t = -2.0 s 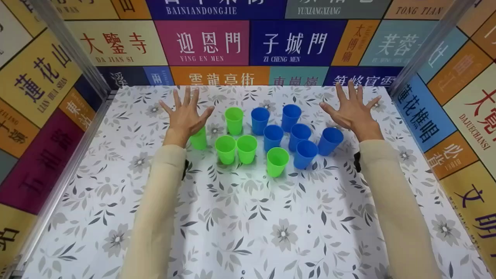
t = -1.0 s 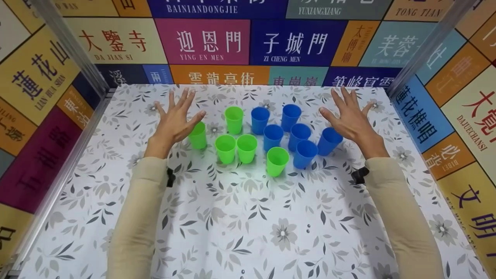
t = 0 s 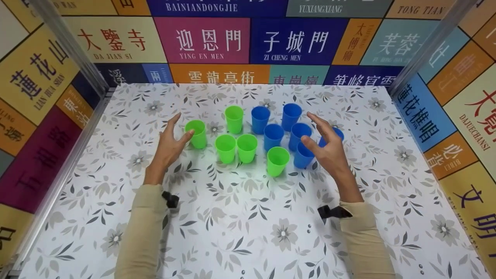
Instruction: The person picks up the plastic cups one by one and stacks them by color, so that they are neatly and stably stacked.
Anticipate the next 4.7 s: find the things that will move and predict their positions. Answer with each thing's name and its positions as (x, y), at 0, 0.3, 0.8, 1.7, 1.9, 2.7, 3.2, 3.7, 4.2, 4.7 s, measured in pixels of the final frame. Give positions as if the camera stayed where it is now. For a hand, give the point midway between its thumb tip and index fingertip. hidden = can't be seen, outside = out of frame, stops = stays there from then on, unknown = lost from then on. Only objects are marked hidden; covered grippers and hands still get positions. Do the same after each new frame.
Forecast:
green plastic cup: (277, 161) (277, 161) (277, 161) (276, 161) (276, 161) (271, 148) (260, 129) (238, 112) (217, 110) (196, 108)
left hand: (192, 118) (192, 121) (196, 125) (202, 124) stops
right hand: (310, 122) (303, 132) (290, 143) (280, 150) (279, 152) (272, 140) (261, 120) (238, 102) (219, 101) (199, 99)

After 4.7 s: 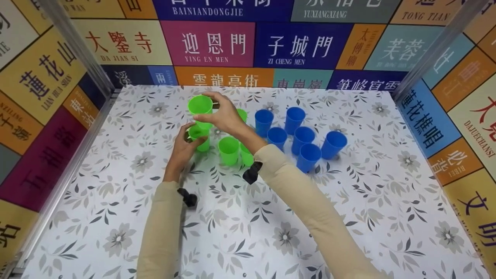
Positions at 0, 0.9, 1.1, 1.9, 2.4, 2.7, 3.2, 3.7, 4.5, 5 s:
green plastic cup: (201, 111) (198, 131) stops
green plastic cup: (246, 157) (246, 157) (246, 157) (246, 157) (246, 157) (246, 157) (246, 157) (251, 152) (251, 147) (249, 136)
right hand: (204, 101) (204, 114) (209, 111) (240, 116) (260, 129) (260, 137) (257, 141) (257, 143) (256, 139) (254, 127)

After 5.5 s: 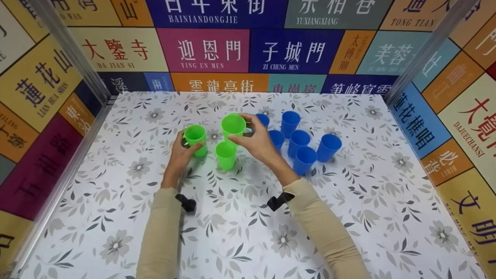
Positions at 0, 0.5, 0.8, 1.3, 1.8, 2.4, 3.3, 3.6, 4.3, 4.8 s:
green plastic cup: (233, 129) (220, 124) (211, 123) (199, 121) (191, 120) (194, 132) stops
right hand: (239, 122) (225, 115) (217, 113) (204, 111) (196, 110) (203, 115) (224, 129) (229, 136) (231, 145) (230, 147)

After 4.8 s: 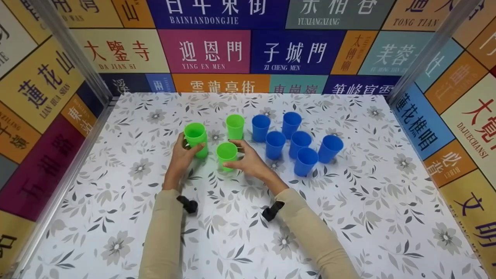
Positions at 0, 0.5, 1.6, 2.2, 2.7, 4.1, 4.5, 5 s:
green plastic cup: (227, 156) (228, 153) (218, 130) (205, 116) (191, 113) (194, 129) stops
right hand: (231, 148) (232, 145) (223, 122) (209, 107) (195, 104) (223, 109) (236, 114) (241, 119)

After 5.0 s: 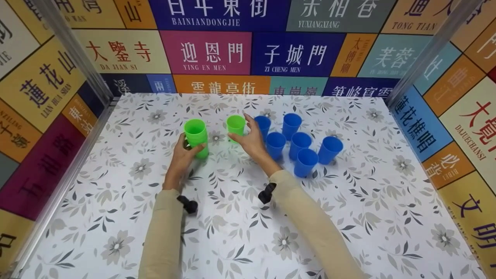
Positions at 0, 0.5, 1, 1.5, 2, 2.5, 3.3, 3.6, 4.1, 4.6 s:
green plastic cup: (236, 127) (236, 127) (235, 127) (236, 126) (233, 126) (229, 118) (205, 102) (194, 103) (192, 114) (194, 126)
right hand: (241, 120) (241, 120) (241, 120) (241, 119) (239, 118) (234, 109) (209, 92) (199, 93) (197, 102) (209, 103)

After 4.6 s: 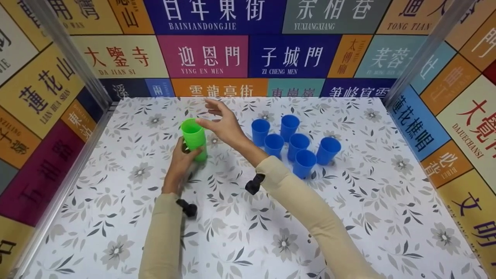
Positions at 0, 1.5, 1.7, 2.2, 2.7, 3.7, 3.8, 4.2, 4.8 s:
left hand: (203, 137) (203, 137) (203, 138) (202, 137) (202, 137) (201, 152) (206, 155) (230, 157) (254, 145)
right hand: (207, 106) (325, 116) (337, 116) (345, 126) (338, 137) (334, 140) stops

